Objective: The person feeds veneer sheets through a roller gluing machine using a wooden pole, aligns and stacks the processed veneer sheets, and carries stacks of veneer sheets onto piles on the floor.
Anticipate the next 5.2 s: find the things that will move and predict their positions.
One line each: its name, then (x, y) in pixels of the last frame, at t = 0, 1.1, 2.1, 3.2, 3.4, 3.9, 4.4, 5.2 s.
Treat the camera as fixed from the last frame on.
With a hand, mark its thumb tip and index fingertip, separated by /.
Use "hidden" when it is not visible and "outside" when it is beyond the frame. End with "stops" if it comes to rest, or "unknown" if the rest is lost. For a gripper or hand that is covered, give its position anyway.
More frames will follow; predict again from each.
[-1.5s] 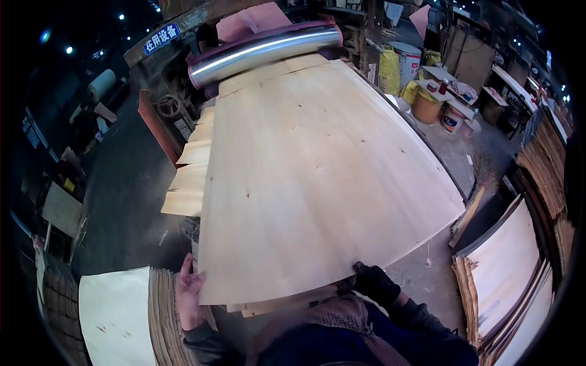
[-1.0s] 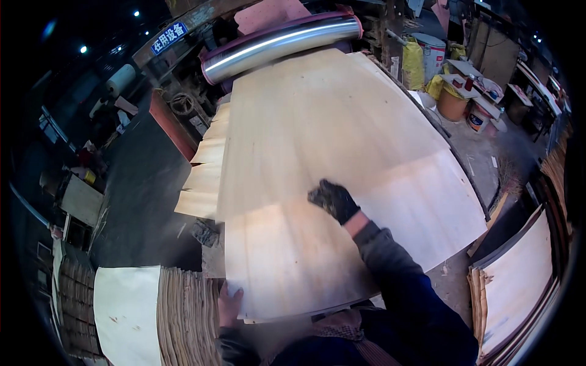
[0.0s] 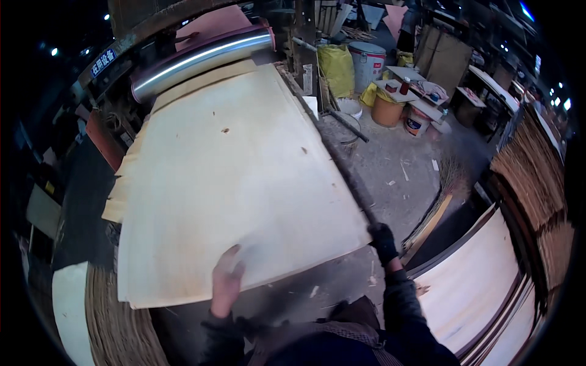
long wooden pole: (337, 165) (358, 83) outside (225, 15) (225, 18) (237, 21) (248, 9) (240, 1)
pale veneer sheet with one knot: (229, 174) (213, 172) stops
left hand: (240, 265)/(237, 249) (390, 234)/(376, 233) (341, 51)/(334, 63) (240, 67)/(236, 69) (242, 76)/(236, 79) (256, 92)/(251, 91) (265, 86)/(262, 88) (257, 58)/(256, 54)
right hand: (369, 227)/(370, 226) (308, 113)/(316, 119) outside/(233, 2) (209, 7)/(210, 10) (210, 11)/(211, 14) (218, 18)/(217, 21) (235, 1)/(234, 6) outside

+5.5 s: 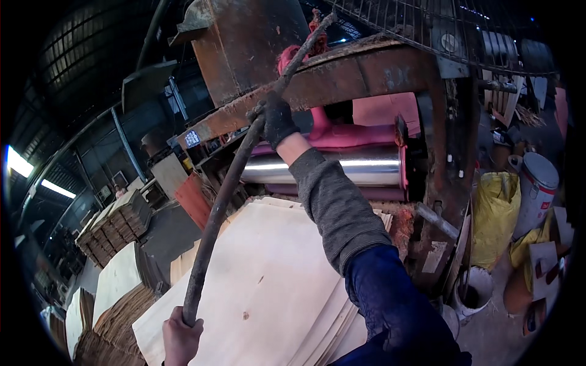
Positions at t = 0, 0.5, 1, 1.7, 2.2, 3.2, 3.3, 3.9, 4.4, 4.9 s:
long wooden pole: (244, 153) (234, 164) (188, 246) (259, 321) outside outside outside outside outside outside
left hand: (200, 321)/(190, 323) (215, 326)/(202, 325) outside outside unknown
right hand: (272, 90)/(264, 101) (264, 92)/(257, 102) (197, 201)/(198, 208) outside outside outside outside outside outside outside

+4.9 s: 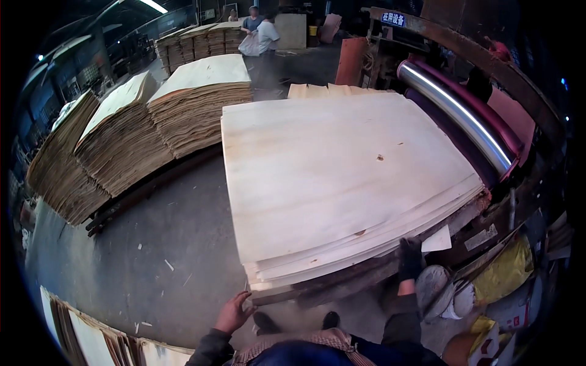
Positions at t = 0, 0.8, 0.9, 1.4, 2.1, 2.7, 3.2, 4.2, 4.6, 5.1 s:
long wooden pole: (366, 267) (353, 264) stops
pale veneer sheet with one knot: (334, 174) (341, 167) (342, 168) (337, 158) (296, 131) (317, 127) (300, 102) (344, 80) (289, 37) (289, 37)
veneer sheet with large dark knots: hidden hidden hidden hidden hidden hidden hidden (293, 125) (281, 92) (257, 66)
left hand: (257, 309)/(251, 297) (178, 276)/(181, 272) (175, 263)/(179, 260) (166, 205)/(172, 202) (190, 141)/(195, 140) (229, 120)/(233, 115) (239, 103)/(242, 104) (246, 121)/(250, 115) (244, 110)/(248, 110) (238, 85)/(250, 81)
right hand: (402, 240)/(407, 239) (296, 235)/(303, 223) (297, 236)/(303, 225) (285, 235)/(300, 226) (216, 183)/(224, 182) (232, 173)/(228, 173) (239, 165)/(238, 163) (336, 143)/(331, 142) (266, 147)/(269, 146) (233, 168)/(230, 166)

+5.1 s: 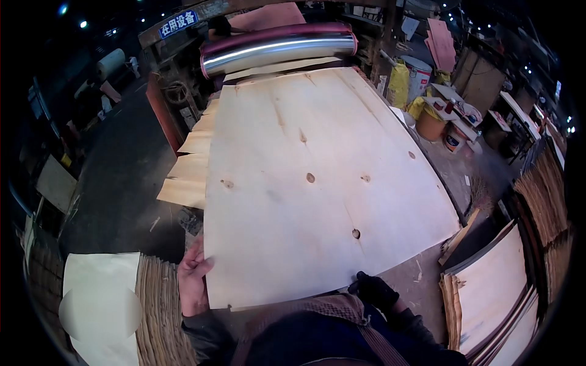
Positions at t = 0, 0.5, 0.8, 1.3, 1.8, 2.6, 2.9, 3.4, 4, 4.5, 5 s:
veneer sheet with large dark knots: (309, 165) (324, 115) (283, 69) (283, 69) (283, 69) hidden hidden hidden hidden hidden hidden
veneer sheet with thin brown streaks: hidden (324, 226) (329, 178) (315, 162) (322, 142) (295, 77) (295, 77) hidden hidden hidden hidden
veneer sheet with a few small knots: hidden hidden hidden hidden hidden (321, 164) (322, 160) (326, 137) (319, 95) (319, 95) hidden
veneer sheet with clustered knots: hidden hidden hidden hidden hidden hidden hidden hidden (337, 176) (317, 166) (325, 120)
left hand: (213, 262)/(206, 237) (232, 262)/(218, 251) (235, 266)/(223, 260) (219, 258)/(214, 240) (202, 246)/(199, 233) (224, 262)/(220, 255) (211, 246)/(209, 234) (217, 256)/(213, 247) (221, 268)/(220, 263) (198, 260)/(196, 255) (236, 264)/(227, 256)
right hand: (360, 275)/(350, 284) (324, 191)/(319, 203) (306, 187)/(299, 186) (347, 274)/(335, 279) (361, 243)/(350, 259) (321, 247)/(311, 247) (343, 268)/(331, 274) (355, 218)/(349, 230) (320, 214)/(312, 212) (355, 269)/(348, 276) (344, 201)/(339, 209)

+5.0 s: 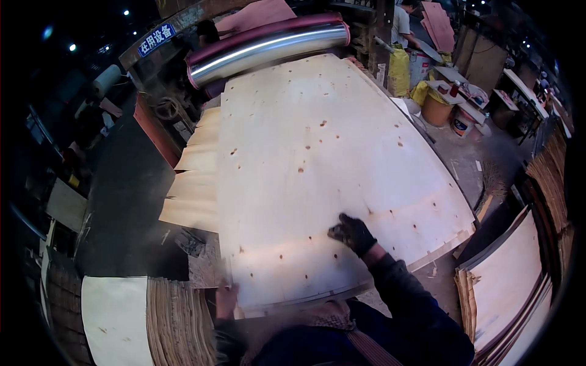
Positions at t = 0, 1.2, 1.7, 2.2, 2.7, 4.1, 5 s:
veneer sheet with clustered knots: (307, 137) (207, 117) hidden hidden hidden hidden hidden
veneer sheet with rows of tiny knots: (325, 261) (262, 213) (298, 181) (310, 168) (305, 112) hidden hidden
veneer sheet with long brown streaks: hidden hidden hidden hidden (340, 230) (314, 131) (265, 80)
veneer sheet with two brown streaks: hidden hidden hidden hidden hidden (333, 239) (302, 194)
left hand: (237, 285)/(229, 276) (244, 277)/(237, 262) (230, 292)/(223, 275) (255, 282)/(242, 269) (238, 286)/(224, 275) (250, 288)/(232, 276) (222, 303)/(216, 285)
right hand: (343, 216)/(338, 224) (311, 268)/(306, 267) (354, 287)/(350, 280) (353, 279)/(354, 277) (328, 186)/(323, 187) (336, 185)/(330, 193) (358, 286)/(355, 297)

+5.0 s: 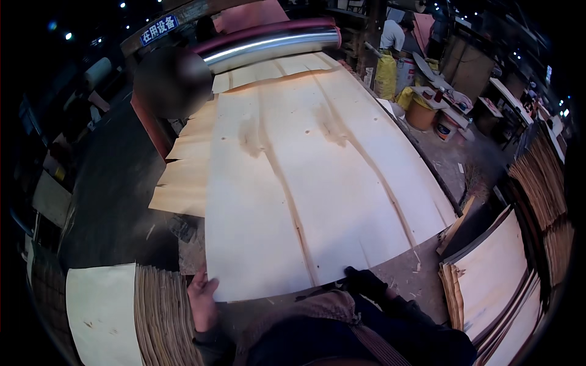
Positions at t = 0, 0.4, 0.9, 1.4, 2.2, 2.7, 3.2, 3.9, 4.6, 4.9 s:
veneer sheet with two brown streaks: (302, 165) (325, 140) (308, 102) (289, 79) hidden hidden hidden hidden hidden hidden
veneer sheet with three tan stripes: hidden hidden (332, 206) (333, 172) (320, 115) (280, 82) (280, 82) hidden hidden hidden
veneer sheet with many tan stripes: hidden hidden hidden hidden (322, 253) (312, 193) (297, 171) (301, 131) (305, 158) (306, 154)
left hand: (218, 281)/(212, 263) (224, 258)/(218, 241) (239, 268)/(223, 257) (233, 265)/(228, 249) (232, 267)/(219, 254) (236, 272)/(224, 260) (223, 269)/(217, 252) (237, 270)/(227, 260) (231, 265)/(230, 265) (237, 269)/(237, 270)
right hand: (348, 267)/(346, 279) (343, 236)/(336, 246) (312, 166)/(310, 170) (317, 259)/(307, 257) (337, 215)/(335, 219) (311, 212)/(304, 211) (347, 263)/(337, 265) (334, 205)/(325, 207) (353, 269)/(350, 270) (362, 244)/(355, 252)

